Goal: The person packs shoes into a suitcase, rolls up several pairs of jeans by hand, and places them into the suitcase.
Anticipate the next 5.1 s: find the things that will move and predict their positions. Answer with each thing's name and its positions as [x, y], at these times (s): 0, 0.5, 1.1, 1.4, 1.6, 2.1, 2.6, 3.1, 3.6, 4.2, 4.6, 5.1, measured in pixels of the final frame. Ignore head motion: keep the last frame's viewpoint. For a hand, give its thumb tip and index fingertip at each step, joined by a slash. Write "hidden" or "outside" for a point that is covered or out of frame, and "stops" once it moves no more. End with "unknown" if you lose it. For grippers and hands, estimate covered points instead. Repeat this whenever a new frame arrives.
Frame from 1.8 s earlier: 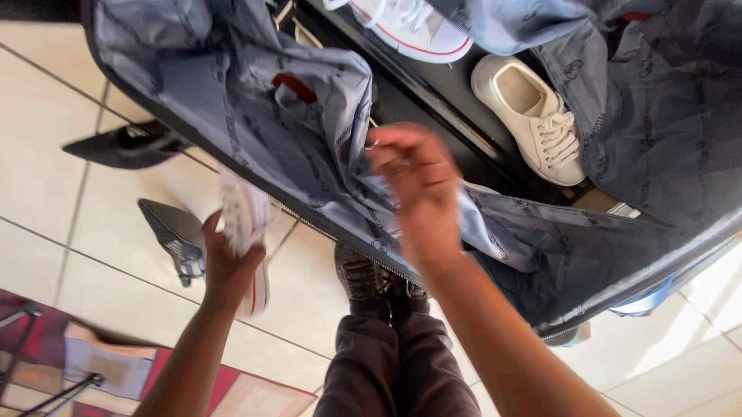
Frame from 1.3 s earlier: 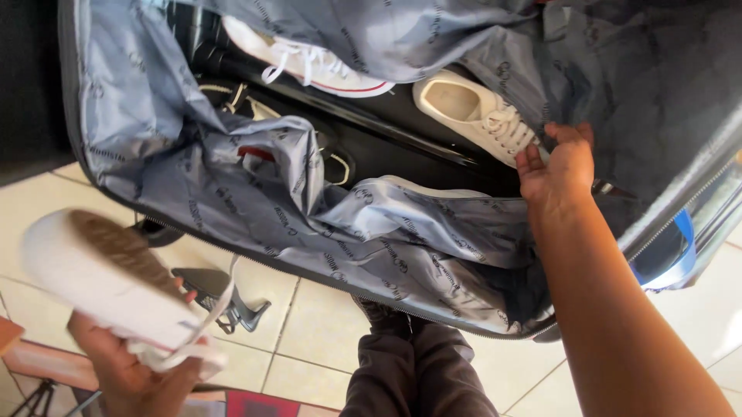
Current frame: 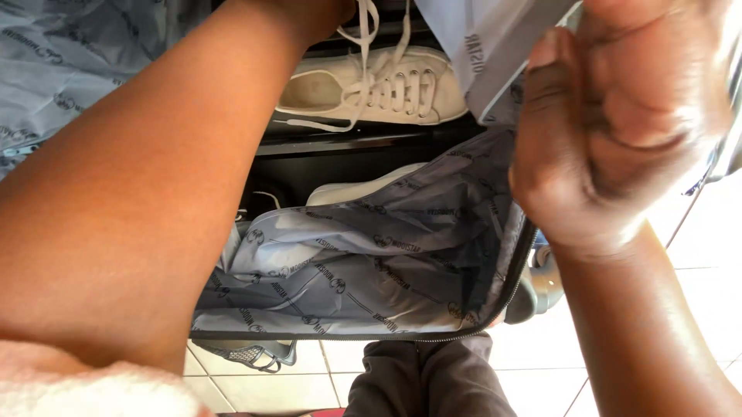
black mesh slingback heel: [246, 353] [246, 353] [246, 353] [246, 353] outside outside [178, 398] outside hidden hidden hidden [298, 180]
black mesh slingback heel: outside outside outside outside outside outside [81, 370] outside hidden hidden hidden outside
grey zippered suitcase lining: [354, 237] [336, 260] [242, 327] [242, 327] [242, 327] [242, 327] [242, 327] [242, 327] [242, 327] [242, 327] [242, 327] [197, 50]
right hand: [562, 46]/outside [497, 134]/[478, 68] [246, 309]/[185, 301] [196, 349]/[143, 356] [187, 372]/[142, 387] outside/[206, 371] outside/[205, 370] outside outside outside outside [247, 244]/[273, 219]

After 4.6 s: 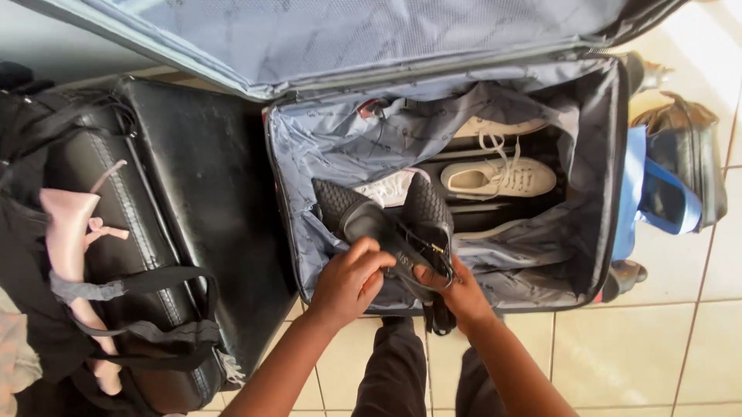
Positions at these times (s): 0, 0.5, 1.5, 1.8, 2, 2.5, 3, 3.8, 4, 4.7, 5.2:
black mesh slingback heel: [429, 232] [461, 154] [454, 161] [448, 176] [441, 167] [383, 117] [376, 86] hidden hidden hidden hidden
black mesh slingback heel: [371, 229] [405, 144] [413, 163] [420, 183] [412, 177] [376, 146] hidden hidden hidden hidden hidden
grey zippered suitcase lining: [406, 139] [405, 91] [406, 96] [426, 80] [439, 85] [444, 80] [427, 53] [422, 90] [415, 93] [414, 87] [420, 95]
left hand: [378, 272]/[390, 258] [367, 147]/[367, 140] [346, 145]/[346, 136] [303, 133]/[320, 124] [301, 136]/[325, 114] [287, 124]/[305, 94] [286, 117]/[299, 90] [345, 151]/[367, 131] [337, 147]/[351, 127] [320, 114]/[314, 104] [321, 143]/[316, 129]
right hand: [419, 270]/[421, 257] [443, 190]/[453, 177] [450, 192]/[460, 163] [441, 201]/[459, 175] [430, 191]/[448, 164] [393, 146]/[396, 114] [393, 95]/[395, 76] [459, 79]/[456, 64] [484, 68]/[493, 51] [377, 150]/[369, 138] [329, 137]/[325, 122]

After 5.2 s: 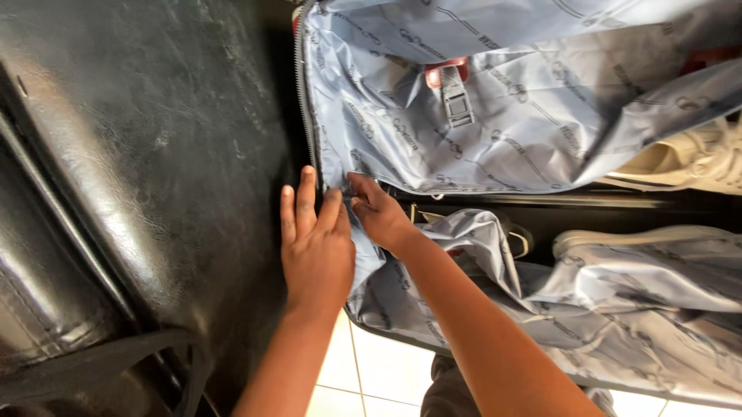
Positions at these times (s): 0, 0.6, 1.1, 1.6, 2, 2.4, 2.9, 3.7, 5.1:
grey zippered suitcase lining: [510, 174] [510, 182] [580, 199] [730, 247] outside outside outside [677, 240] [665, 219]
left hand: [340, 224]/[336, 200] [339, 193]/[337, 178] [353, 201]/[354, 194] [343, 212]/[349, 206] [318, 216]/[318, 211] [532, 246]/[536, 234] [428, 235]/[431, 230] [596, 239]/[625, 215] outside
right hand: [351, 202]/[349, 178] [359, 198]/[358, 195] [363, 206]/[362, 202] [410, 209]/[405, 196] [582, 217]/[581, 203] [571, 247]/[575, 236] outside [734, 239]/[724, 211] [729, 169]/outside

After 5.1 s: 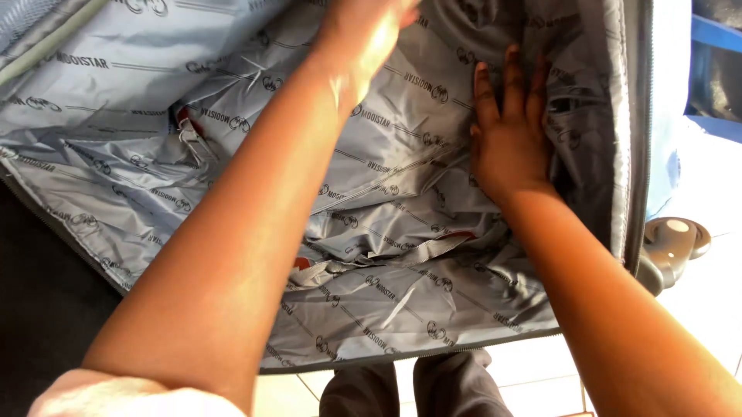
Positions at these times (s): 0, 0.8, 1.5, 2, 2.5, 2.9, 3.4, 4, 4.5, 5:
grey zippered suitcase lining: [377, 185] [307, 172] [42, 217] hidden hidden hidden hidden hidden hidden hidden
left hand: outside/[409, 4] [243, 78]/[253, 48] [109, 158]/[90, 122] [200, 311]/[187, 262] unknown
right hand: [471, 128]/[478, 64] [426, 123]/[433, 63] [263, 329]/[253, 281] [271, 405]/[260, 347] unknown

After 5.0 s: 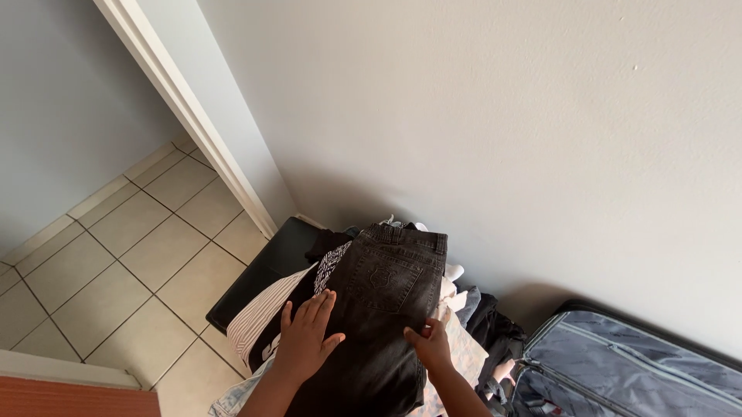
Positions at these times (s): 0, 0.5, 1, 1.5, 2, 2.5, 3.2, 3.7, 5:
dark grey jeans: [369, 324] [366, 323] [338, 356] [318, 361] [324, 399] [312, 393] [326, 382] [277, 372] [251, 344]
left hand: [342, 332]/[329, 294] [338, 324]/[328, 290] [306, 343]/[299, 312] [305, 338]/[325, 333] [255, 363]/[284, 321] [216, 317]/[253, 314] [233, 365]/[231, 270] [233, 318]/[214, 217] [187, 267]/[192, 225]
right hand: [403, 331]/[421, 319] [406, 322]/[404, 313] [385, 378]/[380, 328] [375, 391]/[369, 295] [475, 342]/[455, 304] [502, 351]/[459, 315] [481, 328]/[459, 301] [438, 363]/[410, 327] [496, 288]/[457, 235]

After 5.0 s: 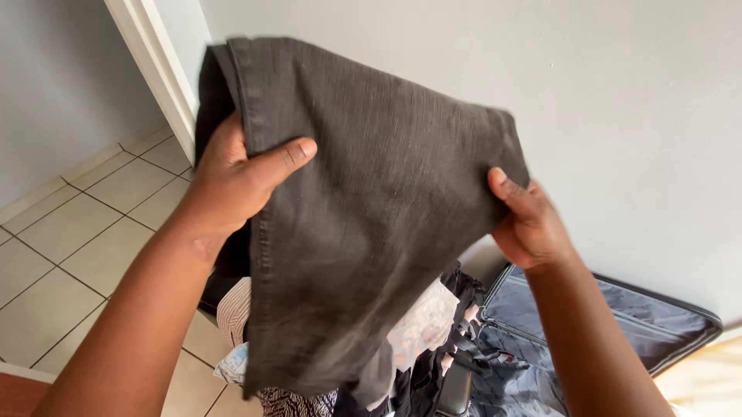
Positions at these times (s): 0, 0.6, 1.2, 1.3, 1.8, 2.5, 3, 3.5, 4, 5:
dark grey jeans: [354, 203] [318, 175] [298, 173] [298, 172] [324, 179] [328, 195] [351, 232] [362, 254] [368, 245] [380, 252]
left hand: [305, 149]/[303, 123] [316, 104]/[308, 61] [254, 82]/[237, 27] [245, 87]/[227, 27] [314, 128]/[305, 70] [293, 140]/[295, 88] [245, 133]/[263, 137] [316, 184]/[324, 165] [302, 153]/[303, 132] [358, 140]/[337, 151]
right hand: [513, 164]/[477, 147] [415, 253]/[392, 252] [421, 256]/[402, 259] [444, 243]/[430, 249] [413, 221]/[404, 206] [440, 152]/[439, 140] [454, 130]/[428, 142] [448, 174]/[442, 160] [461, 176]/[445, 170] [462, 151]/[480, 134]

